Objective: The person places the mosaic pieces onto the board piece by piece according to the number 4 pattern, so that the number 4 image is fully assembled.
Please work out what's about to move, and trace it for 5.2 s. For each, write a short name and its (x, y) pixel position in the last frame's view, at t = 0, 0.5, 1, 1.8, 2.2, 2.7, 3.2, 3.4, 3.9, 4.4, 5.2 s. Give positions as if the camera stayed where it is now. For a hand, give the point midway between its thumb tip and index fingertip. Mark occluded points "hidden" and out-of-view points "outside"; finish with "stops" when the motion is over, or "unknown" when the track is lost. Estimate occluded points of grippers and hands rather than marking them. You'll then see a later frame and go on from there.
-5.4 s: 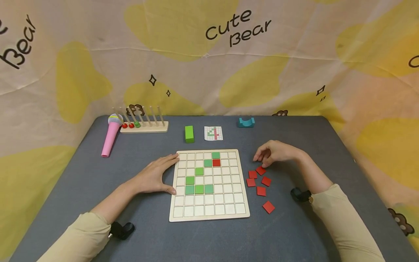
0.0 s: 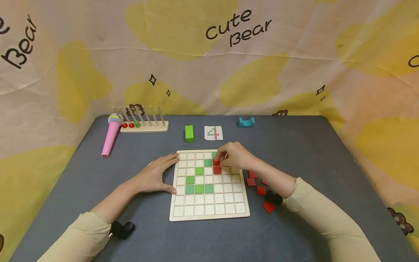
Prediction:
red square mosaic tile: (253, 175) (253, 175) (253, 175) (253, 175) (253, 174) (253, 169) (247, 167) (244, 168) (232, 171) (220, 174) (218, 179)
right hand: (217, 164) (232, 161) (245, 166) (251, 174) (250, 175) (251, 171) (246, 168) (242, 168) (229, 172) (218, 172) (216, 177)

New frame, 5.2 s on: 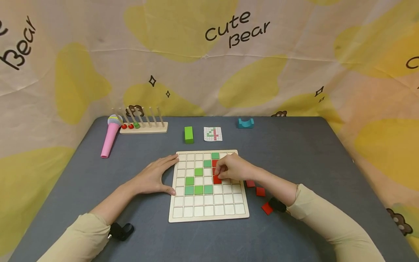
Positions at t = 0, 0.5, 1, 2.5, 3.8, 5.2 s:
red square mosaic tile: (250, 184) (250, 184) (250, 184) (250, 184) (248, 178) (227, 181)
right hand: (215, 177) (216, 177) (215, 178) (246, 181) (246, 180) (224, 180)

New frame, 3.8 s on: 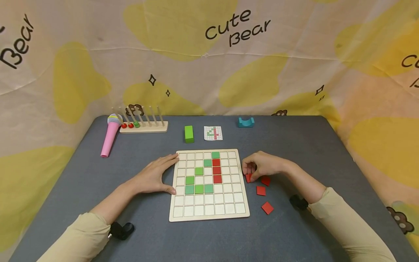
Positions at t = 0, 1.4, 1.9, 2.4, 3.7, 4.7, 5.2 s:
red square mosaic tile: (249, 178) (227, 181) (219, 186) stops
right hand: (246, 179) (224, 179) (218, 182) (217, 186) (221, 180) (259, 176) (264, 181)

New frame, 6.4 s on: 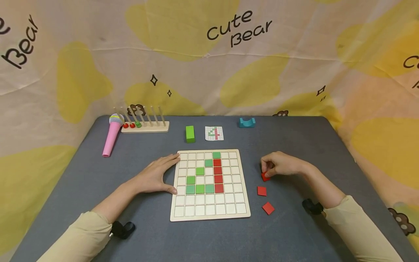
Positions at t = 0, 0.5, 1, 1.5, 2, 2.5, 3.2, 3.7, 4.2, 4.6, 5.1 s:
red square mosaic tile: (265, 177) (255, 176) (241, 179) (229, 187) (221, 193) (220, 197) stops
right hand: (263, 176) (251, 175) (237, 178) (225, 185) (219, 191) (217, 196) (217, 197) (227, 183) (247, 177) (256, 184) (260, 189)

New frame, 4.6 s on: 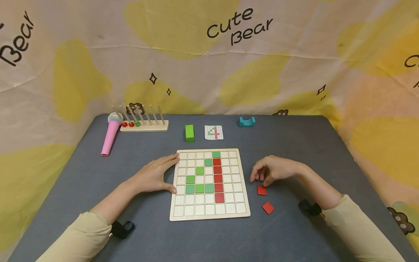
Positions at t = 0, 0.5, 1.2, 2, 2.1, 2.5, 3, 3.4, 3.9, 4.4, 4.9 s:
red square mosaic tile: (262, 191) (262, 191) (262, 191) (259, 185) (257, 185) (250, 179) (238, 186) (228, 195) (222, 202) (220, 207) (220, 209)
right hand: (256, 184) (260, 189) (259, 191) (256, 184) (255, 183) (246, 178) (234, 185) (224, 193) (220, 200) (219, 205) (219, 206)

